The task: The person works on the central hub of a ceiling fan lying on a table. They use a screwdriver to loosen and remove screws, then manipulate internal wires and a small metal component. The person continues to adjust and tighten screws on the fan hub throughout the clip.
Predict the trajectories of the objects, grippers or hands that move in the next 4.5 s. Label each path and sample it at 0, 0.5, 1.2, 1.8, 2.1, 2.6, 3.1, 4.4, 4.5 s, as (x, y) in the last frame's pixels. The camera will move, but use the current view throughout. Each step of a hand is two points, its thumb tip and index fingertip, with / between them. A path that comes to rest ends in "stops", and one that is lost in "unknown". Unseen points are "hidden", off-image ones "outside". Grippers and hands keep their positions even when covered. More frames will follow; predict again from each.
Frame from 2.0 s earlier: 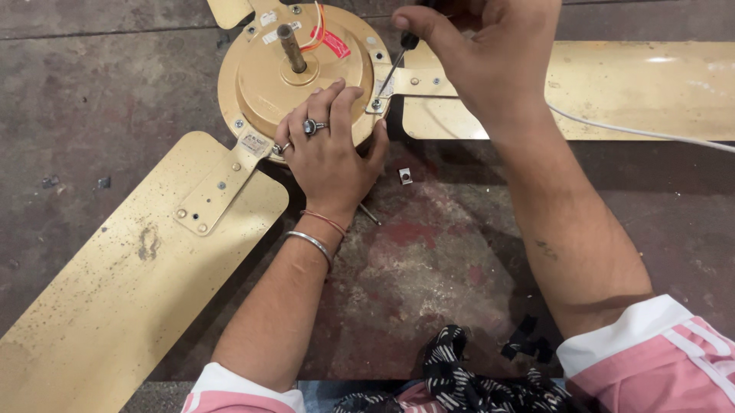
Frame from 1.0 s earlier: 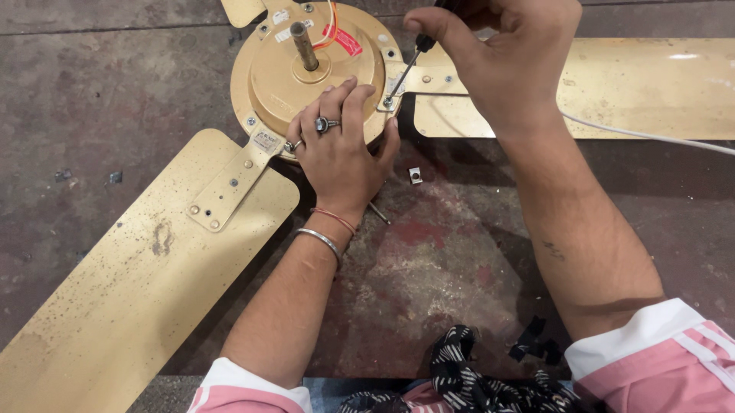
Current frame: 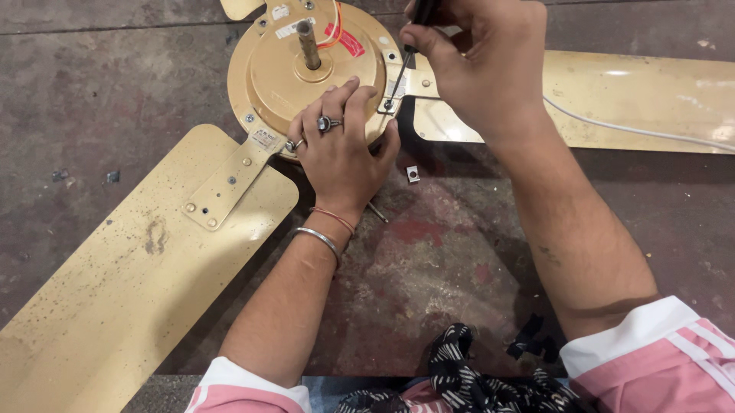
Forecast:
right hand: (412, 27)/(414, 6) (408, 38)/(417, 25) (409, 47)/(406, 21) (429, 24)/(434, 10) (420, 22)/(444, 25) (426, 26)/(434, 6) (425, 27)/(431, 14) (413, 29)/(430, 11) (413, 27)/(424, 9)

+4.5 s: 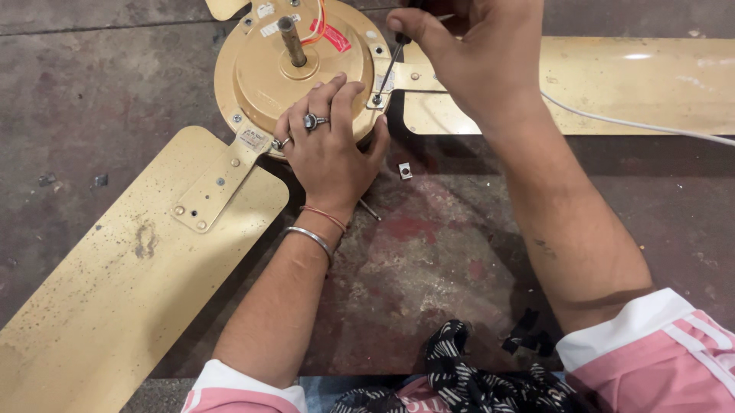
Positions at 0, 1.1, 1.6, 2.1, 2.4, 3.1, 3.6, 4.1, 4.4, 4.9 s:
black-handled screwdriver: (402, 39) (403, 43) (403, 31) (416, 36) (409, 42) (401, 44) (392, 60) (431, 39) (418, 51) (414, 51)
left hand: (378, 118)/(356, 86) (378, 120)/(357, 92) (376, 117)/(355, 89) (378, 117)/(355, 88) (378, 119)/(356, 90) (378, 118)/(356, 88) (382, 121)/(356, 89) (415, 137)/(326, 69) (394, 118)/(340, 67) (381, 114)/(340, 64)
right hand: (400, 18)/outside (407, 24)/(403, 5) outside outside/(457, 1) outside/(445, 9) outside/(414, 17) outside/(376, 21) outside/(490, 7) outside/(460, 9) outside/(459, 16)

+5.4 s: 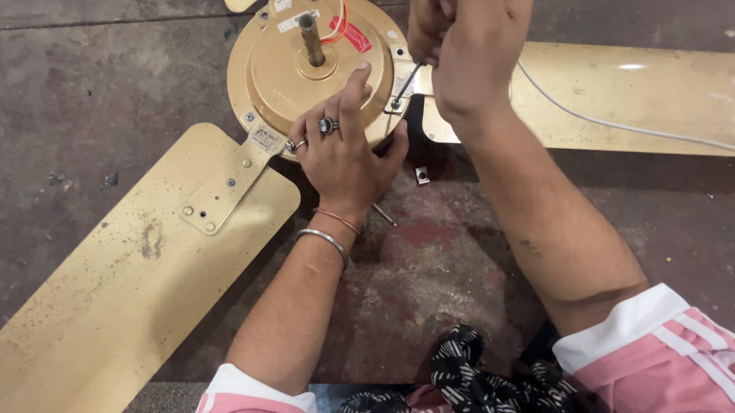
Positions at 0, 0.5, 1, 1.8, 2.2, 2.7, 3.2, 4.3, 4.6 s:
black-handled screwdriver: (426, 54) (439, 53) (440, 49) (441, 49) (441, 50) (441, 50) (437, 51) (415, 40) (405, 29)
left hand: (398, 120)/(362, 68) (397, 112)/(355, 65) (395, 113)/(359, 68) (395, 111)/(358, 69) (397, 111)/(359, 70) (397, 108)/(359, 67) (391, 114)/(365, 69) (413, 75)/(407, 80) (404, 65)/(413, 63)
right hand: outside/(460, 20) outside/(486, 28) outside/(480, 23) outside/(483, 13) outside/(478, 25) outside/(474, 25) outside/(490, 24) outside outside

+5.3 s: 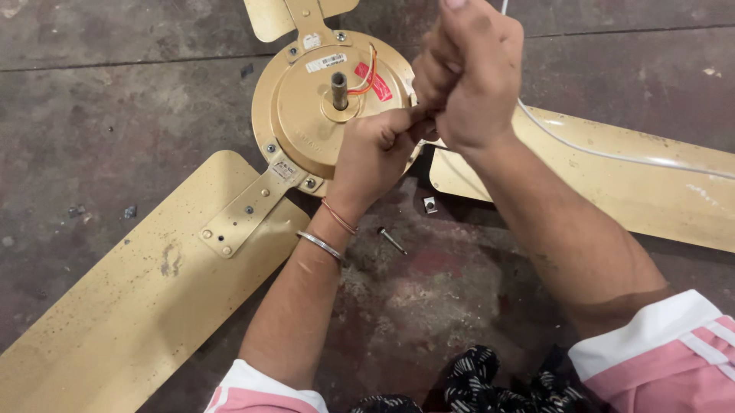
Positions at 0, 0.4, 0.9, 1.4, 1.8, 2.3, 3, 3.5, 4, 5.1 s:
black-handled screwdriver: (428, 103) (427, 115) (421, 96) (418, 104) (423, 112) (434, 119) (444, 96) (430, 125) (430, 123) (443, 97)
left hand: (422, 126)/(424, 122) (428, 137)/(429, 129) (409, 122)/(417, 109) (412, 124)/(419, 113) (416, 126)/(413, 120) (412, 166)/(382, 120) (409, 157)/(381, 122) stops
right hand: (463, 3)/(469, 60) (471, 70)/(490, 79) (443, 8)/(419, 39) (436, 72)/(436, 53) (446, 95)/(440, 82) (443, 88)/(440, 85) (457, 59)/(464, 56) (428, 105)/(433, 72) (437, 98)/(435, 66) (458, 63)/(457, 55)

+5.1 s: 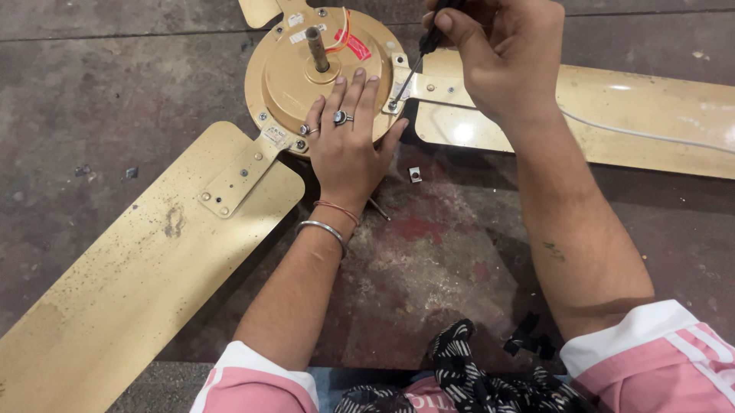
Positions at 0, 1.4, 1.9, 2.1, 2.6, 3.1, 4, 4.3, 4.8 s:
black-handled screwdriver: (428, 44) (422, 51) (422, 57) (428, 57) (429, 47) (411, 71) (429, 42) (432, 38) (441, 28)
right hand: (442, 9)/outside (424, 29)/(430, 15) (442, 41)/(439, 27) (444, 44)/(448, 27) (443, 16)/(448, 6) (423, 58)/(413, 42) (458, 2)/(454, 0) (446, 13)/outside (479, 3)/(472, 3)

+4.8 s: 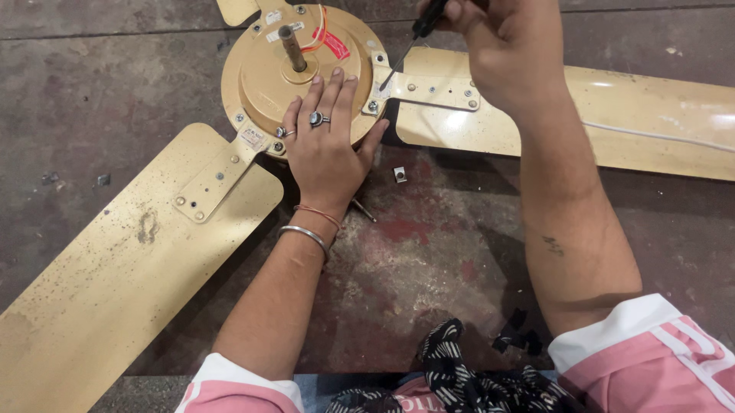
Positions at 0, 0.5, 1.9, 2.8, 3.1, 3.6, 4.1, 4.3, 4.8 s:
black-handled screwdriver: (420, 30) (412, 43) (406, 49) (400, 45) (383, 70) (398, 58) (402, 55) (398, 54) (396, 51)
right hand: (457, 5)/(450, 5) (431, 18)/outside (417, 28)/(420, 12) (386, 51)/(403, 26) (387, 78)/(363, 44) (422, 17)/(419, 15) (413, 15)/(420, 4) (423, 23)/(410, 7) (425, 20)/(420, 10)

